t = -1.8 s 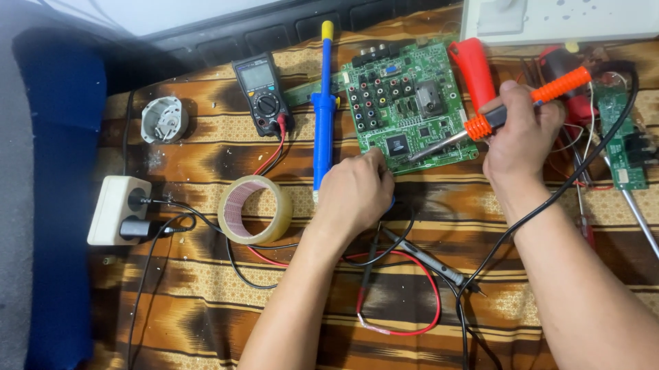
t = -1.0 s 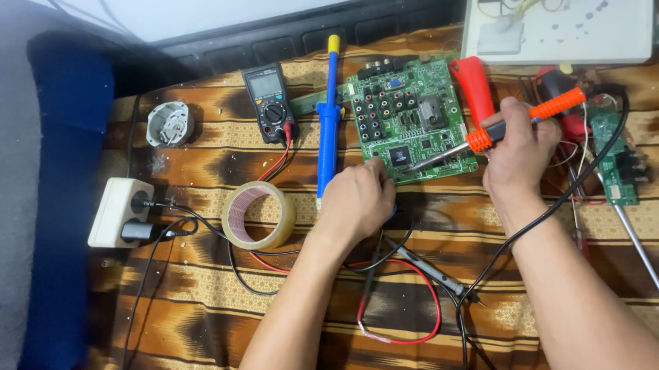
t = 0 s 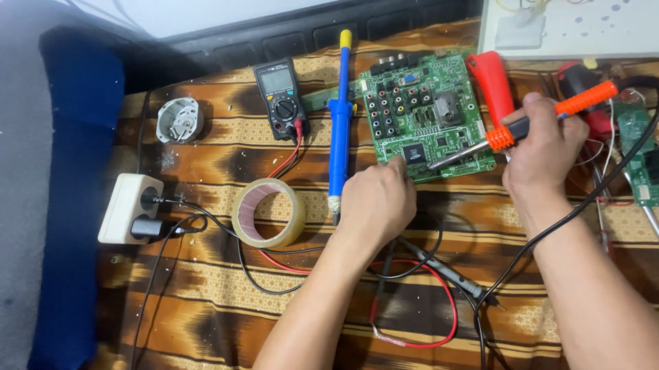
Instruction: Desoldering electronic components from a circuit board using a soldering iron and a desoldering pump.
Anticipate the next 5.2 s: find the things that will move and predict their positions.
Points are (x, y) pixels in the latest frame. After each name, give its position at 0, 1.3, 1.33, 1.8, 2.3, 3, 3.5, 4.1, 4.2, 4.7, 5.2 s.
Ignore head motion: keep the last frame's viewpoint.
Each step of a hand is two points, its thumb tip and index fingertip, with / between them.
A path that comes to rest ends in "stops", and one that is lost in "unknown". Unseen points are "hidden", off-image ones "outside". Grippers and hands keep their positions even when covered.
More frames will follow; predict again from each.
orange and black soldering iron: (518, 128) (569, 113) (568, 112) (585, 95) (610, 83) (607, 121) (578, 125) (567, 127) stops
green circuit board with RCA jacks: (426, 117) (426, 117) (426, 117) (438, 113) (417, 93) (391, 91) (391, 82) stops
left hand: (405, 179)/(397, 181) (385, 156)/(377, 165) (388, 159)/(374, 161) (408, 141)/(387, 145) (403, 120)/(404, 123) (402, 122)/(402, 123) (406, 122)/(401, 131) (406, 122)/(397, 136) (406, 122)/(400, 134) (407, 124)/(405, 126) (407, 124)/(404, 130)
right hand: (533, 100)/(512, 121) (611, 83)/(569, 108) (613, 82)/(567, 106) (630, 77)/(581, 82) outside/(613, 59) (639, 105)/(600, 115) (605, 111)/(574, 112) (592, 114)/(564, 116) stops

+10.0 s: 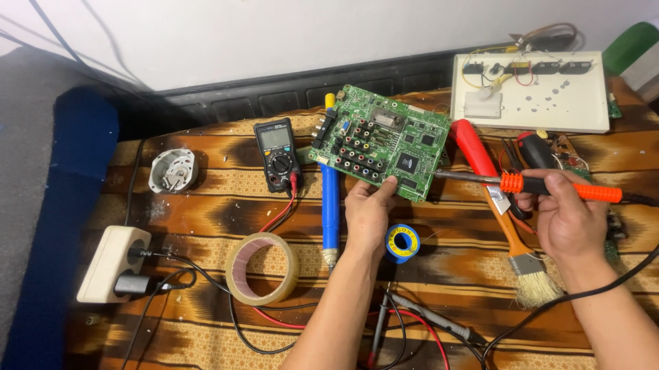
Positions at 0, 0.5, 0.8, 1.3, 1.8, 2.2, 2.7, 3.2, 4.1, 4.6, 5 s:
orange and black soldering iron: (532, 185) (532, 185) (532, 185) (534, 183) (534, 184) (533, 185) (533, 185) (539, 184) (550, 182) (548, 183) (554, 182)
green circuit board with RCA jacks: (381, 142) (381, 142) (381, 142) (382, 142) (382, 142) (381, 142) (381, 142) (381, 142) (389, 134) (389, 133) (394, 139)
right hand: (550, 174)/(529, 174) (551, 175)/(529, 174) (551, 175)/(528, 173) (553, 173)/(531, 173) (552, 175)/(530, 174) (551, 174)/(529, 174) (552, 173)/(530, 175) (560, 175)/(535, 175) (575, 172)/(544, 173) (573, 173)/(543, 175) (583, 172)/(547, 175)

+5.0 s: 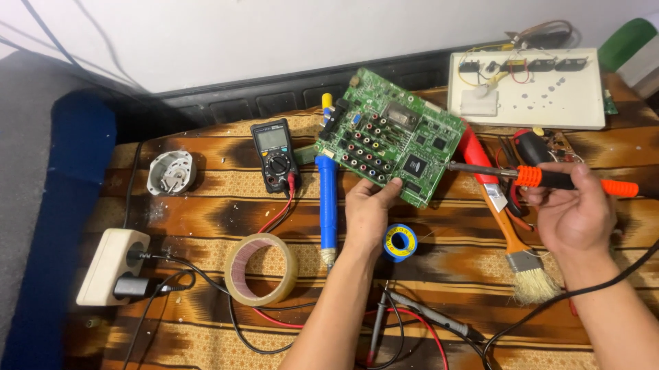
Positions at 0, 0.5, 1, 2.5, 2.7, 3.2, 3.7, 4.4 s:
orange and black soldering iron: (551, 179) (552, 177) (551, 177) (517, 196) stops
green circuit board with RCA jacks: (391, 138) (406, 162) stops
blue and yellow solder wire spool: (399, 243) (399, 243) (404, 233) (389, 210) stops
left hand: (400, 180)/(398, 179) (398, 195)/(380, 219) (414, 245)/(402, 225) (401, 215)/(383, 193) stops
right hand: (580, 168)/(544, 171) (581, 166)/(544, 167) (578, 165)/(543, 168) (530, 179)/(512, 187) stops

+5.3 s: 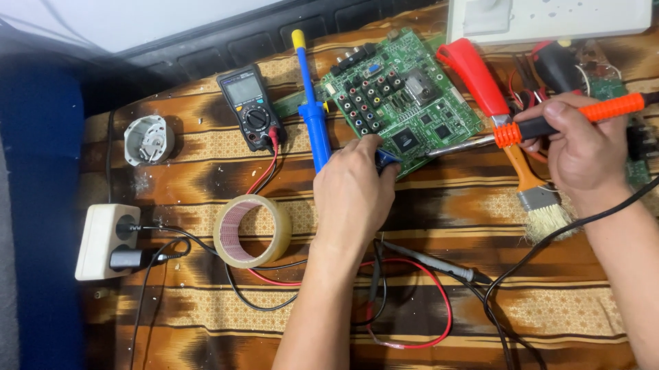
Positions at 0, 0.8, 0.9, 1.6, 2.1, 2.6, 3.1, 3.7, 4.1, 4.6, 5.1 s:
orange and black soldering iron: (532, 127) (535, 126) (536, 126) (531, 128) (530, 129) (531, 129) (532, 128) (537, 126) (535, 127) (540, 124) (589, 100)
blue and yellow solder wire spool: (384, 159) (382, 158) (383, 159) (386, 159) (387, 160) (389, 160) (389, 160) (387, 157) (387, 159) (389, 157) (410, 145)
left hand: (396, 165)/(378, 144) (394, 160)/(375, 142) (395, 162)/(377, 145) (396, 164)/(379, 146) (398, 165)/(380, 147) (399, 165)/(381, 147) (398, 167)/(382, 149) (401, 160)/(380, 146) (403, 161)/(381, 146) (403, 159)/(383, 145) (414, 145)/(404, 130)
right hand: (547, 107)/(524, 117) (553, 106)/(529, 115) (553, 104)/(532, 116) (550, 107)/(527, 120) (547, 106)/(525, 118) (548, 108)/(525, 117) (549, 107)/(525, 116) (558, 105)/(532, 114) (551, 104)/(532, 118) (560, 101)/(539, 115) (646, 103)/(586, 73)

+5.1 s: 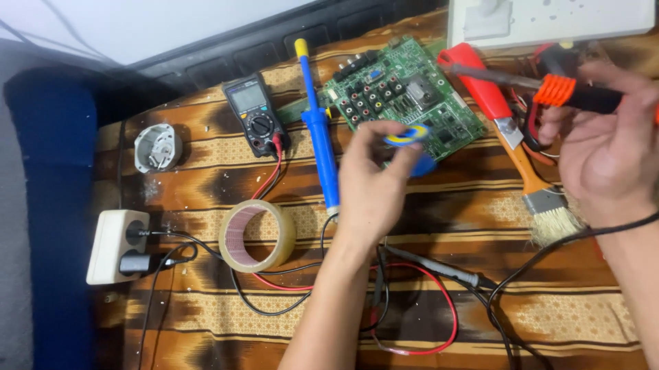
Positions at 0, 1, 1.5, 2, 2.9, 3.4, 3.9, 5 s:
orange and black soldering iron: (591, 99) (508, 143) (576, 105) (546, 126) (536, 129) stops
blue and yellow solder wire spool: (411, 147) (435, 168) (379, 149) (391, 161) (399, 164) stops
left hand: (415, 146)/(405, 132) (468, 169)/(443, 146) (393, 144)/(388, 133) (400, 164)/(401, 153) (409, 167)/(406, 156) stops
right hand: (649, 100)/(588, 72) (494, 149)/(494, 136) (596, 87)/(573, 92) (556, 102)/(541, 117) (545, 106)/(529, 120) (542, 110)/(528, 122) (537, 109)/(525, 122) (538, 112)/(530, 121)

